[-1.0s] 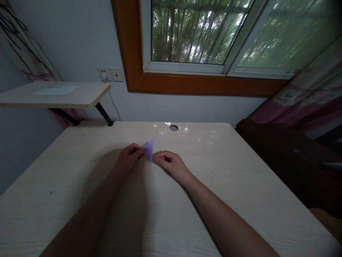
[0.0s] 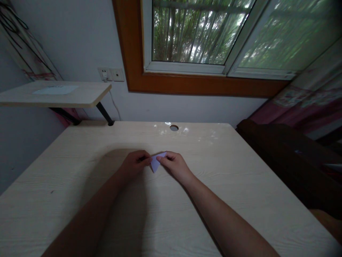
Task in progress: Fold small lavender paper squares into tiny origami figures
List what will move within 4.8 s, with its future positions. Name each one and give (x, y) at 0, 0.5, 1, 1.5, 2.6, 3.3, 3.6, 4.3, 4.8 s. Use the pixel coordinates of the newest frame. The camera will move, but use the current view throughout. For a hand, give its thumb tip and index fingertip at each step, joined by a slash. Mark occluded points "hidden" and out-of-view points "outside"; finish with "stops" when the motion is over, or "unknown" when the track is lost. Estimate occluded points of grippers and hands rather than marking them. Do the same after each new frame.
left hand: (152, 159)/(150, 163) (152, 159)/(151, 162) (152, 159)/(150, 163) (152, 159)/(149, 164) (152, 161)/(150, 166) (151, 158)/(149, 163) (150, 156)/(148, 156) (149, 157)/(151, 152) (151, 158)/(152, 155)

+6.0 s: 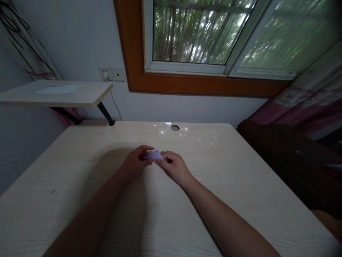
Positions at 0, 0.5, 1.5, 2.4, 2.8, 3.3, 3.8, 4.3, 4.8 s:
folded lavender origami paper: (155, 155) (158, 151) (158, 158) (155, 154) (153, 157) (159, 148) (156, 156) (149, 147) (155, 151)
left hand: (153, 161)/(153, 150) (145, 149)/(141, 142) (153, 160)/(148, 163) (152, 158)/(148, 161) (151, 161)/(147, 163) (140, 147)/(140, 148) (153, 159)/(149, 162) (147, 152)/(144, 156) (150, 156)/(148, 157)
right hand: (158, 159)/(160, 165) (161, 155)/(164, 161) (158, 161)/(160, 165) (159, 158)/(158, 160) (157, 160)/(157, 162) (164, 153)/(163, 156) (158, 160)/(157, 162) (169, 153)/(167, 153) (161, 156)/(160, 158)

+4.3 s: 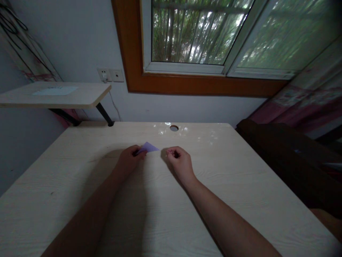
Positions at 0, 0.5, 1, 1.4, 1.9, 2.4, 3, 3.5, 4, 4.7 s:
folded lavender origami paper: (148, 148) (154, 152) (157, 148) (154, 152) (153, 152) (153, 153) (156, 154) (155, 153) (153, 157) (154, 158)
left hand: (146, 153)/(144, 157) (149, 157)/(147, 158) (142, 148)/(142, 149) (149, 155)/(147, 158) (147, 153)/(145, 157) (148, 153)/(146, 157) (149, 156)/(148, 158) (149, 155)/(147, 158) (149, 157)/(148, 160) (150, 159)/(149, 161)
right hand: (168, 154)/(166, 153) (160, 156)/(159, 158) (165, 152)/(164, 156) (162, 155)/(160, 155) (161, 157)/(157, 150) (160, 158)/(156, 151) (158, 159)/(156, 149) (162, 156)/(157, 150) (161, 157)/(155, 152) (161, 158)/(156, 153)

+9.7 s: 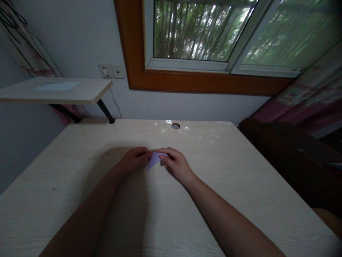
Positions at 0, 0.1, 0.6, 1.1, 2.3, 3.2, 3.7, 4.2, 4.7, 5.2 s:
folded lavender origami paper: (154, 159) (154, 159) (154, 159) (154, 160) (154, 162) (155, 155) (155, 153) (154, 157) (153, 156) (156, 149)
left hand: (151, 156)/(151, 159) (151, 155)/(151, 159) (151, 156)/(150, 160) (151, 155)/(150, 158) (151, 156)/(151, 159) (151, 154)/(149, 156) (150, 152)/(149, 153) (151, 153)/(150, 152) (151, 152)/(148, 152) (152, 154)/(152, 147)
right hand: (161, 156)/(157, 152) (161, 156)/(157, 152) (160, 157)/(156, 152) (160, 157)/(156, 152) (161, 158)/(155, 153) (159, 162)/(156, 157) (161, 159)/(156, 155) (159, 161)/(156, 160) (156, 162)/(153, 158) (161, 155)/(159, 154)

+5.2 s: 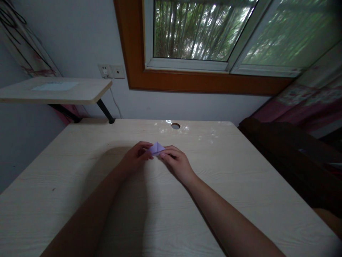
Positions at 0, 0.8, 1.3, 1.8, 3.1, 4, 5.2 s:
folded lavender origami paper: (157, 149) (156, 150) (158, 152) (157, 156) (157, 161) (157, 162) (158, 158)
left hand: (152, 154)/(152, 147) (153, 156)/(153, 156) (154, 159)/(153, 158) (155, 160)/(152, 163) (155, 159)/(154, 156) (156, 159)/(154, 157) (152, 157)/(153, 151)
right hand: (161, 155)/(159, 154) (160, 157)/(158, 157) (160, 158)/(159, 158) (159, 158)/(160, 162) (159, 158)/(161, 159) (159, 159)/(161, 159) (160, 158)/(162, 148)

